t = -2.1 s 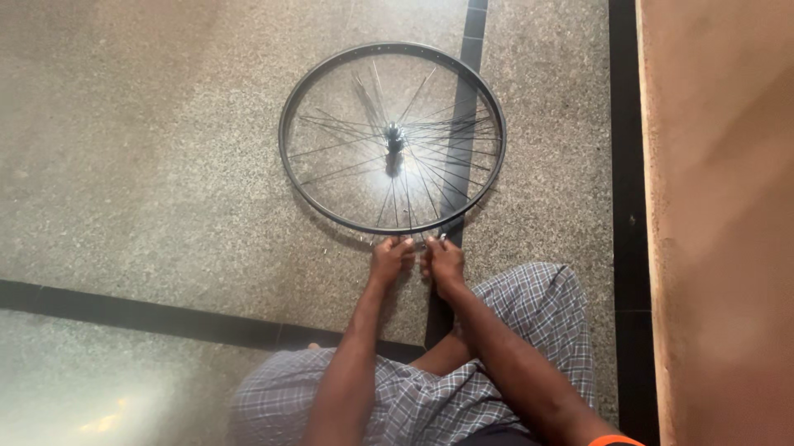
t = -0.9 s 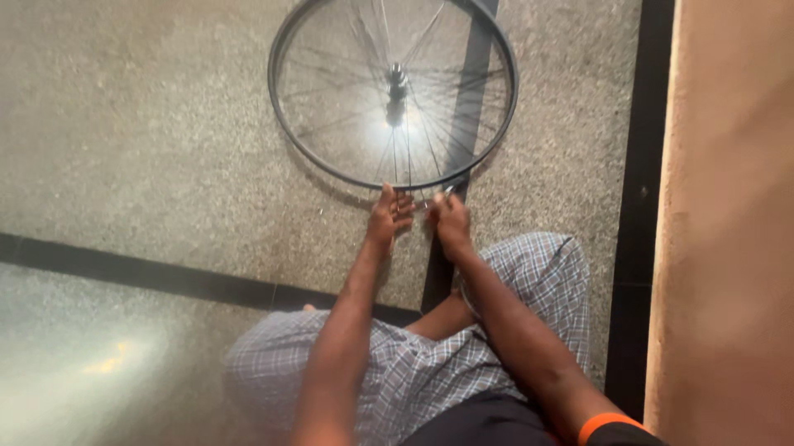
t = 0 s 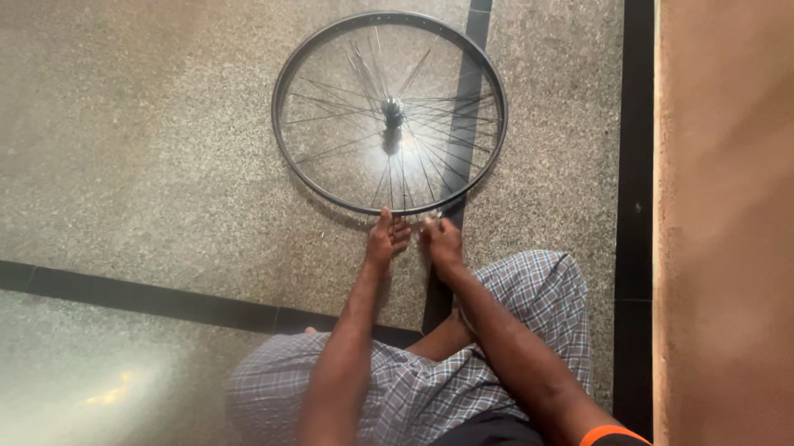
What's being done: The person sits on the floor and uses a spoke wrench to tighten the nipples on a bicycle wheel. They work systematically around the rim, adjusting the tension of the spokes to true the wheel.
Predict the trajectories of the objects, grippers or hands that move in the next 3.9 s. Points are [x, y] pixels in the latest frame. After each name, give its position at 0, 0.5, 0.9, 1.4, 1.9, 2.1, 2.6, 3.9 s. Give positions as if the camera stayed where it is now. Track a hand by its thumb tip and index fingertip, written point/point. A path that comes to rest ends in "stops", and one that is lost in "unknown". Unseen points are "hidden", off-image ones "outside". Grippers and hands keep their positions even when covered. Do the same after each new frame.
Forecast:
small round metal spoke wrench: [435, 217] [443, 215] [430, 221] [427, 215] [426, 213] [427, 214] [432, 209] [457, 221]
left hand: [385, 210]/[404, 219] [384, 212]/[402, 221] [386, 210]/[402, 219] [385, 211]/[403, 220] [384, 210]/[405, 220] [387, 213]/[403, 222] [376, 217]/[373, 224] [404, 224]/[409, 228]
right hand: [429, 219]/[429, 231] [432, 218]/[434, 229] [421, 222]/[425, 226] [413, 231]/[424, 223] [418, 226]/[421, 219] [415, 222]/[418, 226] [418, 218]/[419, 215] [446, 221]/[442, 232]

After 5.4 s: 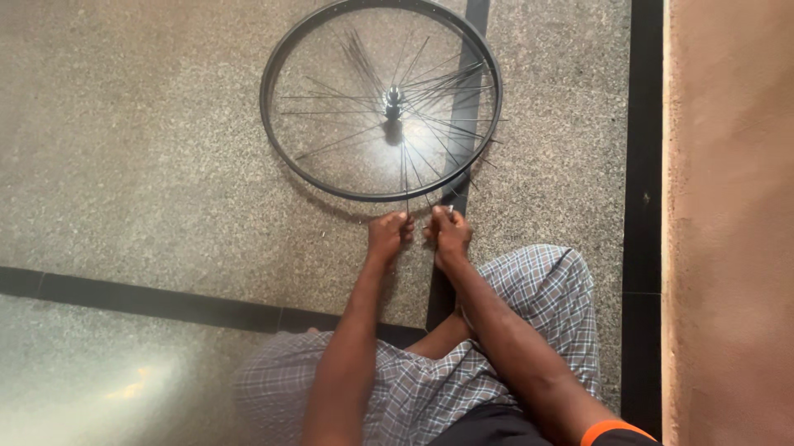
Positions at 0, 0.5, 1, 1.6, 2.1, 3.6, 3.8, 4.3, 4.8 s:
small round metal spoke wrench: [450, 211] [450, 213] [459, 211] [457, 208] [442, 213] [443, 210] [451, 212] [439, 212] [431, 211]

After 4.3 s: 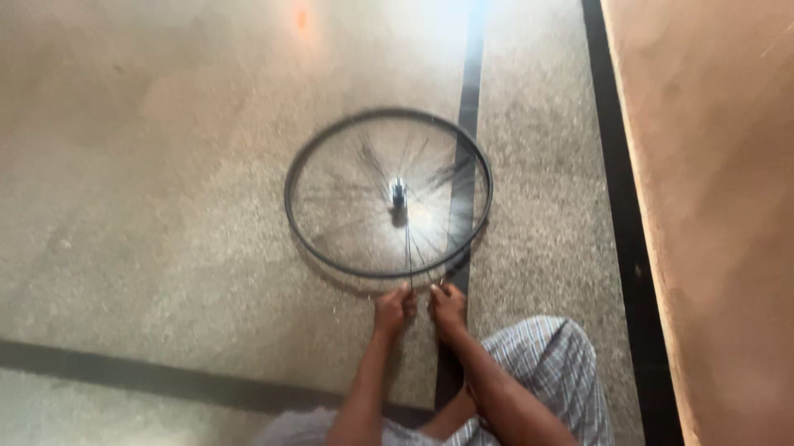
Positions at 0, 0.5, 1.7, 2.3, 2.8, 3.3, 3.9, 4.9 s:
left hand: [404, 282]/[413, 294] [403, 283]/[410, 295] [408, 289]/[414, 295] [406, 295]/[404, 295] [410, 292]/[412, 293] [420, 294]/[417, 305] [419, 293]/[417, 300] [408, 296]/[403, 293]
right hand: [432, 286]/[433, 294] [430, 290]/[433, 290] [437, 284]/[444, 280] [433, 276]/[431, 275] stops

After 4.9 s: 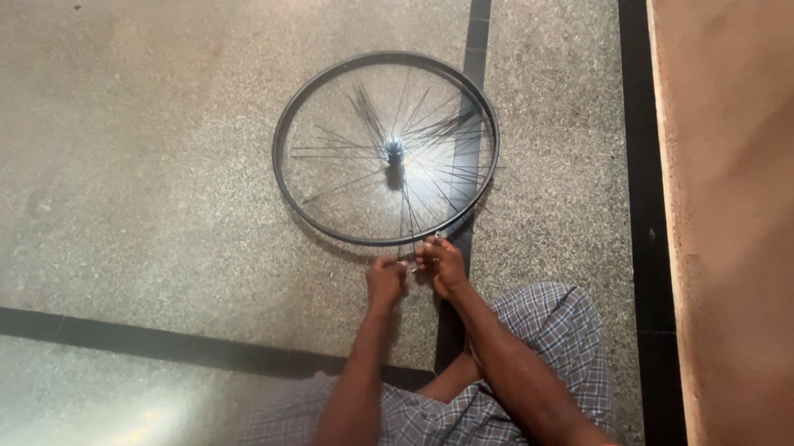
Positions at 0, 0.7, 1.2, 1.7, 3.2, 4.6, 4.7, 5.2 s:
black spoked bicycle wheel: [392, 150] [393, 149] [390, 150] [390, 145] [373, 177] [371, 191] [368, 191] [379, 197]
small round metal spoke wrench: [440, 235] [441, 236] [439, 233] [438, 232] [460, 235] [394, 240] [390, 241] [496, 218]
left hand: [405, 264]/[400, 260] [399, 261]/[396, 258] [406, 262]/[406, 258] [392, 250]/[389, 252] [369, 259]/[374, 260] [388, 302]/[388, 313] [391, 304]/[393, 314] [399, 237]/[377, 234]
right hand: [427, 246]/[427, 242] [430, 245]/[429, 242] [427, 243]/[426, 240] [426, 242]/[426, 238] [438, 251]/[445, 239] [386, 248]/[397, 248] [379, 251]/[393, 252] [480, 220]/[490, 222]

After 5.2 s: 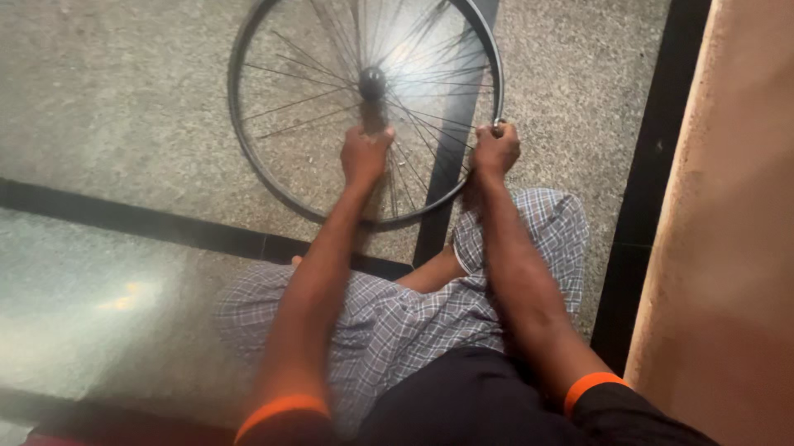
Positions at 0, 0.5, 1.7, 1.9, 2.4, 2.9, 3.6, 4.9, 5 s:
black spoked bicycle wheel: [371, 85] [329, 67] [269, 88] [268, 82] [241, 67] [242, 69] [249, 71] [263, 82] [263, 82]
small round metal spoke wrench: [499, 125] [472, 129] hidden hidden [419, 120] [420, 117] [420, 117] [421, 135] [426, 133]
left hand: [391, 135]/[365, 130] [373, 108]/[348, 108] [402, 160]/[394, 124] [404, 166]/[392, 128] [390, 143]/[371, 117] [385, 141]/[379, 120] [390, 144]/[383, 120] [401, 152]/[389, 128] [401, 153]/[389, 127]
right hand: [481, 126]/[492, 130] [448, 140]/[457, 140] [367, 206]/[366, 206] [404, 182]/[405, 181] [402, 127]/[398, 120] [398, 128]/[398, 130] [401, 131]/[403, 129] [408, 136]/[409, 148] [408, 141]/[407, 145]

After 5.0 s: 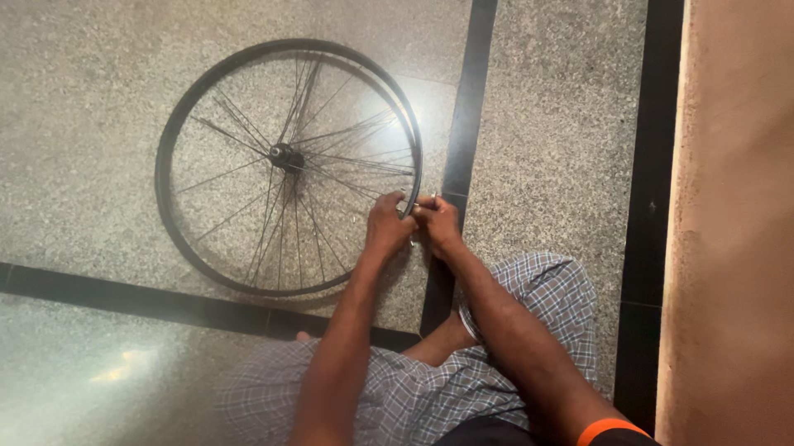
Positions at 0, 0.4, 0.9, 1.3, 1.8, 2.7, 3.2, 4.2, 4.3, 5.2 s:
small round metal spoke wrench: [435, 197] [434, 194] [430, 202] [431, 202] [435, 205] [433, 201] [435, 200] [424, 210] [422, 210] hidden
left hand: [413, 217]/[401, 194] [411, 216]/[400, 192] [412, 220]/[401, 196] [414, 219]/[401, 195] [414, 219]/[402, 194] [415, 219]/[402, 195] [414, 219]/[403, 194] [398, 200]/[394, 204] [396, 201]/[392, 202] [298, 198]/[275, 198]
right hand: [418, 205]/[418, 208] [419, 208]/[421, 204] [421, 201]/[423, 213] [420, 201]/[422, 209] [422, 204]/[421, 212] [420, 203]/[418, 210] [421, 202]/[421, 207] [417, 212]/[414, 225] [416, 212]/[414, 225] [402, 226]/[408, 225]

